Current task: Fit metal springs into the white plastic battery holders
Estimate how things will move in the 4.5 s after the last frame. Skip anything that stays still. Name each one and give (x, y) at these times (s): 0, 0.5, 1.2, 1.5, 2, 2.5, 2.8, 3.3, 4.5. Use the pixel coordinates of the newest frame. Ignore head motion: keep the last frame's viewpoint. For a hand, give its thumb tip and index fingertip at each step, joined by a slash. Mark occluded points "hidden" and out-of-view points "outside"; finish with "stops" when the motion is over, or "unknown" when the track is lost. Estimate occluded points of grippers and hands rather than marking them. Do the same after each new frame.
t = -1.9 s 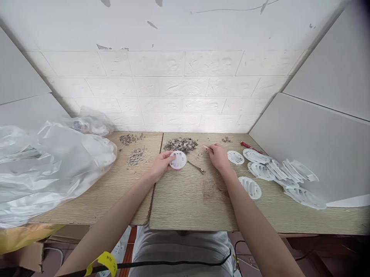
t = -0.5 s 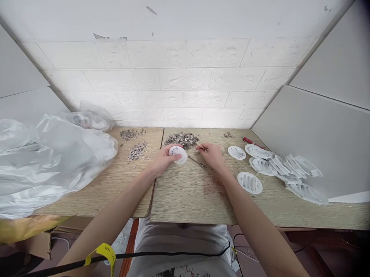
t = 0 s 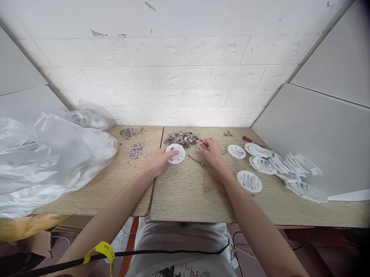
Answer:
round white plastic battery holder: (175, 154) (177, 153) (181, 159) (182, 158) (183, 161) (183, 161) (183, 160) (183, 159) (182, 154)
thin wooden stick: (204, 142) (205, 142) (192, 146) (190, 147) (192, 146) (192, 147) (191, 150) (189, 147) (194, 146)
left hand: (182, 152)/(182, 149) (180, 153)/(181, 150) (188, 155)/(186, 157) (186, 151)/(185, 156) (187, 152)/(186, 153) (187, 153)/(186, 153) (184, 151)/(185, 153) (184, 150)/(185, 153) (179, 153)/(180, 158)
right hand: (204, 144)/(198, 143) (202, 145)/(197, 146) (185, 150)/(184, 151) (184, 150)/(183, 151) (181, 152)/(185, 152) (183, 151)/(183, 151) (186, 149)/(186, 153) (184, 150)/(185, 153) (184, 148)/(183, 150)

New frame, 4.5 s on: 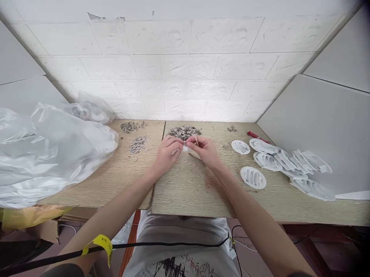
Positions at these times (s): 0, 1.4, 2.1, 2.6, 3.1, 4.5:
round white plastic battery holder: (184, 148) (181, 142) (183, 146) (184, 155) (184, 155) (184, 158)
thin wooden stick: (197, 140) (194, 142) (202, 138) (197, 141) (192, 146) (193, 144)
left hand: (181, 147)/(182, 153) (179, 146)/(180, 151) (181, 144)/(182, 143) (185, 146)/(185, 150) (186, 146)/(184, 150) (189, 150)/(187, 150)
right hand: (187, 142)/(186, 145) (184, 144)/(185, 145) (189, 139)/(190, 140) (188, 144)/(187, 144) (186, 146)/(184, 149) (181, 150)/(186, 148)

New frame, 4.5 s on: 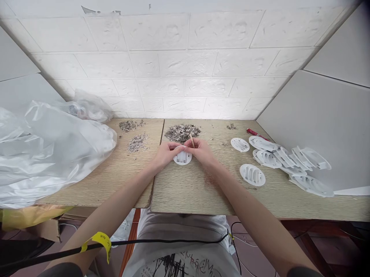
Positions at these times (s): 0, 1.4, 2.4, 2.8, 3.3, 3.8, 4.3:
round white plastic battery holder: (183, 156) (184, 142) (180, 143) stops
left hand: (188, 148)/(187, 148) (182, 139)/(186, 136) (178, 134)/(182, 140) stops
right hand: (180, 149)/(185, 146) (189, 140)/(190, 139) (196, 130)/(195, 134) (186, 140)/(185, 142) stops

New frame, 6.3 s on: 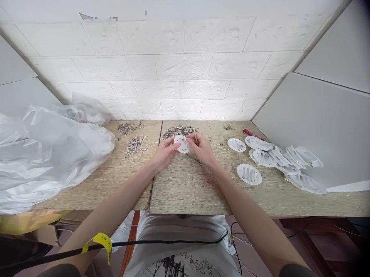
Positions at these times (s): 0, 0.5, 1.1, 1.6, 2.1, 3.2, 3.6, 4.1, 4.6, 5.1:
round white plastic battery holder: (182, 144) (180, 145) (179, 174) (181, 171) (180, 177) (182, 159) stops
thin wooden stick: (196, 137) (186, 149) (183, 157) (183, 152) (184, 162) (233, 129) hidden hidden hidden hidden
small cluster of metal springs: (228, 128) (228, 128) (228, 128) (228, 128) (228, 128) (228, 128) (229, 128) (231, 127) (215, 130) (206, 134)
left hand: (182, 144)/(183, 138) (181, 146)/(180, 146) (181, 170)/(178, 171) (182, 171)/(179, 168) (180, 171)/(176, 168) (185, 150)/(185, 155) (186, 151)/(185, 157) stops
right hand: (187, 138)/(188, 139) (183, 146)/(181, 149) (185, 169)/(187, 170) (186, 167)/(188, 168) (186, 169)/(190, 169) (231, 131)/(229, 130) (225, 130)/(222, 131) (237, 131)/(232, 130) (225, 133)/(217, 127) (229, 126)/(220, 125)

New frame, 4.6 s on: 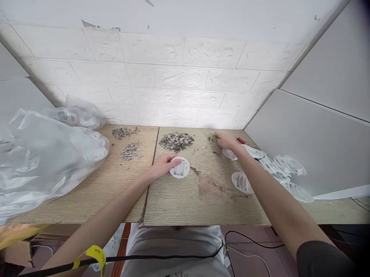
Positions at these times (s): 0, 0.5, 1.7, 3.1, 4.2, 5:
thin wooden stick: hidden hidden (219, 208) (200, 155) hidden hidden
small cluster of metal springs: (210, 138) (202, 142) stops
left hand: (184, 160)/(183, 165) (185, 161)/(183, 166) (184, 161)/(183, 166) (183, 159)/(181, 155) (181, 159)/(180, 154) (182, 155)/(184, 157)
right hand: (220, 141)/(212, 135) (223, 135)/(215, 133) (215, 203)/(211, 200) (184, 157)/(185, 159) (184, 153)/(182, 152) (182, 155)/(184, 159)

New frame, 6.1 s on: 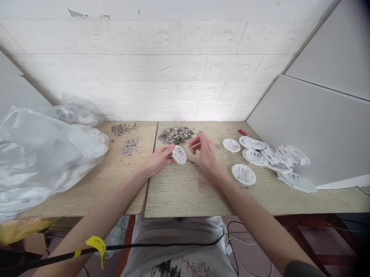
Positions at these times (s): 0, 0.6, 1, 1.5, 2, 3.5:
thin wooden stick: (195, 145) (194, 145) (194, 146) (195, 139) (185, 147) (204, 136)
left hand: (176, 144)/(180, 151) (175, 143)/(179, 149) (174, 143)/(179, 150) (176, 146)/(178, 147) (179, 151)/(178, 152) (180, 152)/(180, 150)
right hand: (202, 131)/(189, 144) (181, 146)/(182, 146) (181, 147)/(180, 148) (193, 135)/(187, 144) (179, 150)/(179, 151) (204, 140)/(202, 146)

